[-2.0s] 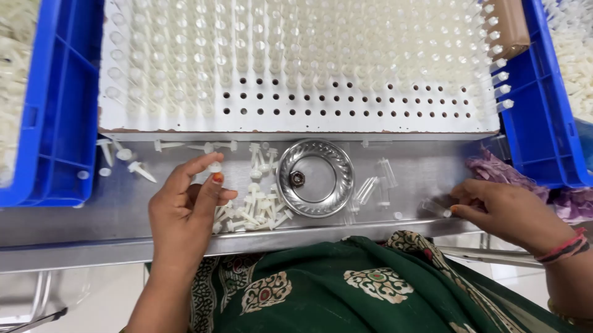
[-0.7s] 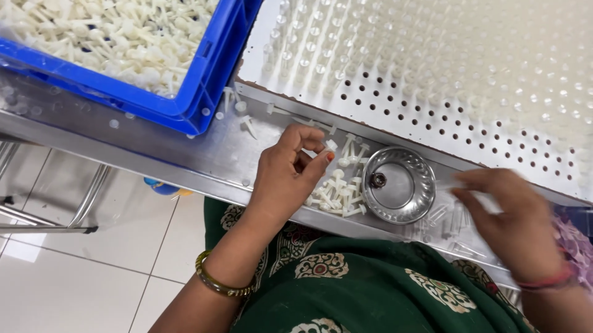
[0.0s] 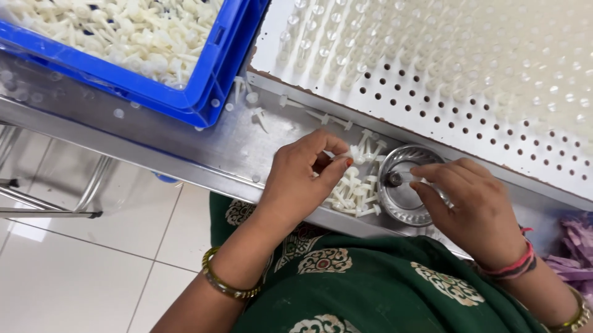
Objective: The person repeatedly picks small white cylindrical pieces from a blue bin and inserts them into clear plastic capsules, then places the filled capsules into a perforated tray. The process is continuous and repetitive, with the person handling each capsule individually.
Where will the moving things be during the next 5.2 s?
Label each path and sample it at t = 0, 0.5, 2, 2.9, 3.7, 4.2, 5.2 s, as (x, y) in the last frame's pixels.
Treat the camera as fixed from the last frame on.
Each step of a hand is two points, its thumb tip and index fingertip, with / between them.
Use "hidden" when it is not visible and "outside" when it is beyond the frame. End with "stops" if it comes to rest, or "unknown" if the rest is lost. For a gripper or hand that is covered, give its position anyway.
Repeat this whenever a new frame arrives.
clear plastic capsule: (404, 177) (421, 175) (422, 69) hidden hidden hidden hidden
white plastic stemmed piece: (350, 153) (361, 155) (409, 69) hidden hidden hidden hidden
clear plastic capsule: hidden hidden hidden (489, 191) (406, 177) (433, 172) (402, 76)
white plastic stemmed piece: hidden hidden hidden hidden (343, 177) (401, 189) (383, 78)
left hand: (348, 161)/(340, 151) (355, 162)/(355, 148) (294, 163)/(279, 156) (310, 154)/(312, 154) (349, 180)/(346, 172) (393, 194)/(394, 190) (288, 137)/(279, 130)
right hand: (418, 188)/(418, 176) (435, 186)/(440, 173) (419, 78)/(425, 61) (496, 200)/(508, 189) (418, 184)/(423, 169) (460, 176)/(453, 165) (392, 81)/(406, 68)

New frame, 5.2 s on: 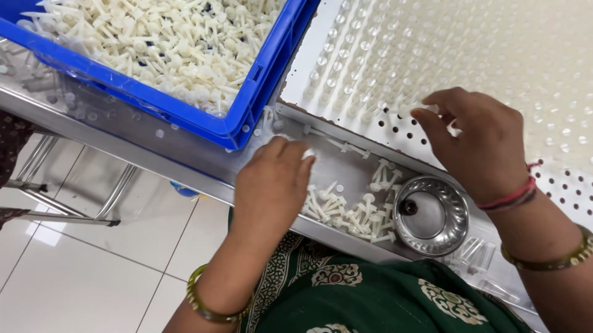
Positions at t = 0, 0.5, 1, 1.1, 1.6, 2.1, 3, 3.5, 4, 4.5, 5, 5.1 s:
clear plastic capsule: hidden hidden (508, 240) (510, 246) (451, 224) (431, 205) (458, 215) (451, 210) (450, 128) hidden hidden hidden
white plastic stemmed piece: (308, 154) (316, 180) (321, 172) (316, 171) (359, 169) (370, 179) (441, 222) (445, 211) (434, 127) hidden hidden hidden
white plastic stemmed piece: (288, 143) (288, 143) (288, 143) (288, 143) (288, 143) (288, 143) (288, 143) (288, 143) (288, 143) (299, 143) (309, 143) (310, 144)
left hand: (312, 159)/(305, 152) (321, 186)/(306, 188) (330, 172)/(330, 162) (328, 170)/(327, 161) (355, 177)/(346, 173) (365, 188)/(364, 178) (429, 228)/(433, 222) (422, 225)/(439, 208) (325, 156)/(328, 151) (300, 150)/(293, 143) (310, 149)/(307, 135) (312, 151)/(310, 135)
right hand: (414, 113)/(428, 102) (512, 207)/(508, 200) (511, 253)/(522, 237) (513, 259)/(529, 245) (469, 233)/(465, 219) (446, 213)/(440, 203) (484, 221)/(476, 204) (478, 210)/(462, 199) (438, 138)/(442, 129) (402, 129)/(410, 116) (495, 263)/(486, 241) (498, 263)/(498, 246)

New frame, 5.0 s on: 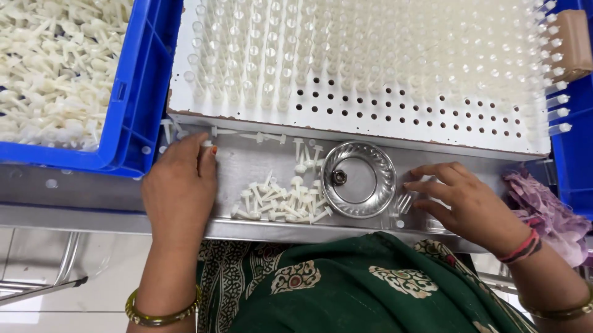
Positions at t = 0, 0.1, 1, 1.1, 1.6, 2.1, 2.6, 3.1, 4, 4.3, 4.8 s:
clear plastic capsule: (404, 202) (411, 197) (333, 170) (330, 172) (363, 162) (361, 160) (314, 72) hidden hidden hidden hidden
white plastic stemmed piece: (208, 143) (209, 145) (254, 159) (254, 160) (321, 183) (334, 169) (298, 77) hidden hidden hidden hidden
clear plastic capsule: hidden hidden hidden hidden hidden hidden hidden hidden (428, 177) (361, 162) (336, 165)
white plastic stemmed piece: hidden hidden hidden hidden hidden hidden hidden hidden (237, 152) (270, 156) (275, 157)
left hand: (210, 149)/(203, 136) (213, 151)/(206, 135) (257, 165)/(252, 155) (258, 164)/(253, 154) (309, 189)/(317, 181) (324, 188)/(335, 168) (199, 127)/(197, 120) (224, 142)/(229, 129) (239, 157)/(231, 158) (277, 159)/(271, 157) (271, 165)/(268, 161)
right hand: (417, 206)/(406, 188) (420, 205)/(417, 190) (350, 175)/(340, 163) (344, 180)/(331, 167) (385, 162)/(374, 150) (385, 159)/(370, 150) (310, 77)/(317, 69) (434, 173)/(430, 165) (442, 191)/(432, 172) (372, 170)/(369, 157) (346, 175)/(341, 161)

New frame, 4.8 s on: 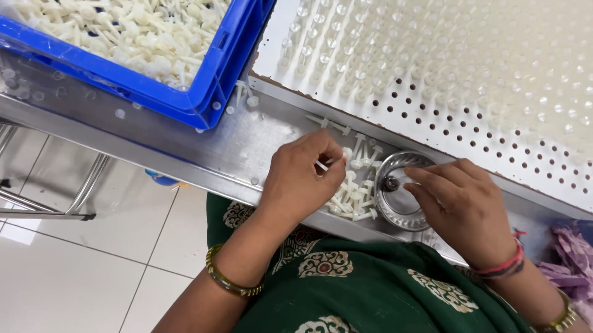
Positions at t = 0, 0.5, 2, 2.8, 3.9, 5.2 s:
clear plastic capsule: (400, 176) (400, 173) (407, 71) hidden hidden hidden
white plastic stemmed piece: (345, 154) (347, 149) (391, 75) hidden hidden hidden
clear plastic capsule: hidden hidden hidden hidden (457, 185) (431, 172)
white plastic stemmed piece: hidden hidden hidden (325, 133) (329, 130) (396, 173)
left hand: (339, 160)/(336, 155) (345, 156)/(346, 143) (295, 124)/(298, 105) (323, 139)/(319, 128) (323, 138)/(323, 133) (383, 180)/(389, 177)
right hand: (408, 189)/(407, 173) (410, 188)/(412, 173) (405, 74)/(415, 71) (475, 224)/(481, 202) (466, 199)/(458, 183) (456, 176)/(446, 169)

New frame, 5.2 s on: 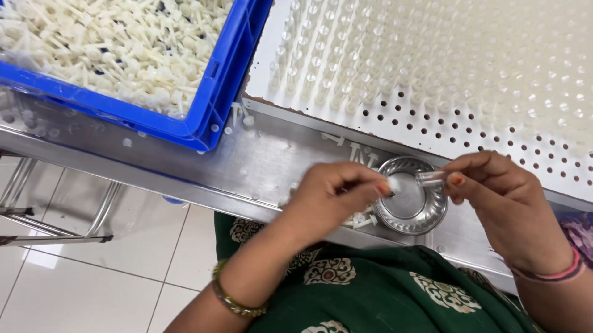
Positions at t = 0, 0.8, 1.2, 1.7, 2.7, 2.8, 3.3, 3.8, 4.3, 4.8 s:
clear plastic capsule: (431, 178) (422, 105) hidden hidden hidden hidden hidden hidden hidden hidden
white plastic stemmed piece: (393, 184) (405, 109) hidden hidden hidden hidden hidden hidden hidden hidden
clear plastic capsule: hidden hidden hidden (549, 275) (449, 197) (422, 193) (398, 185) (388, 184) (431, 192) (410, 168)
white plastic stemmed piece: hidden hidden hidden (342, 152) (342, 148) (343, 150) (343, 150) (343, 150) (419, 197) (401, 170)
left hand: (380, 192)/(387, 188) (356, 159)/(352, 138) (311, 158)/(325, 143) (343, 160)/(337, 151) (337, 154)/(336, 139) (336, 155)/(337, 139) (333, 158)/(342, 142) (335, 159)/(341, 147) (408, 204)/(409, 196) (390, 184)/(400, 169)
right hand: (456, 180)/(446, 173) (422, 115)/(422, 105) (410, 98)/(415, 86) (565, 283)/(566, 272) (443, 210)/(444, 191) (428, 203)/(432, 190) (415, 197)/(406, 177) (402, 196)/(392, 181) (454, 189)/(437, 180) (436, 169)/(417, 163)

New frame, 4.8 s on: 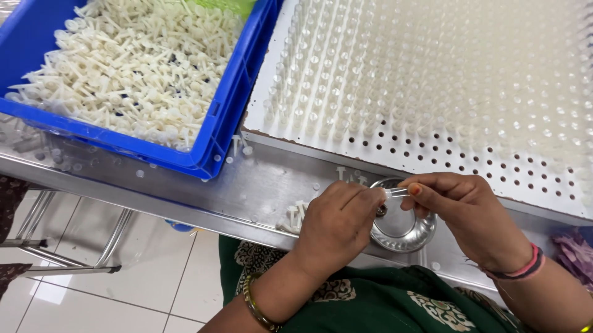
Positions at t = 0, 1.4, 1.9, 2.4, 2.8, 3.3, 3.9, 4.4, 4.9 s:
handful of clear capsules: hidden hidden outside outside (443, 134) (492, 234) (471, 237) stops
left hand: (373, 207)/(381, 192) (250, 14)/outside outside outside (450, 159)/(443, 141) (495, 258)/(502, 205) outside (225, 23)/outside outside

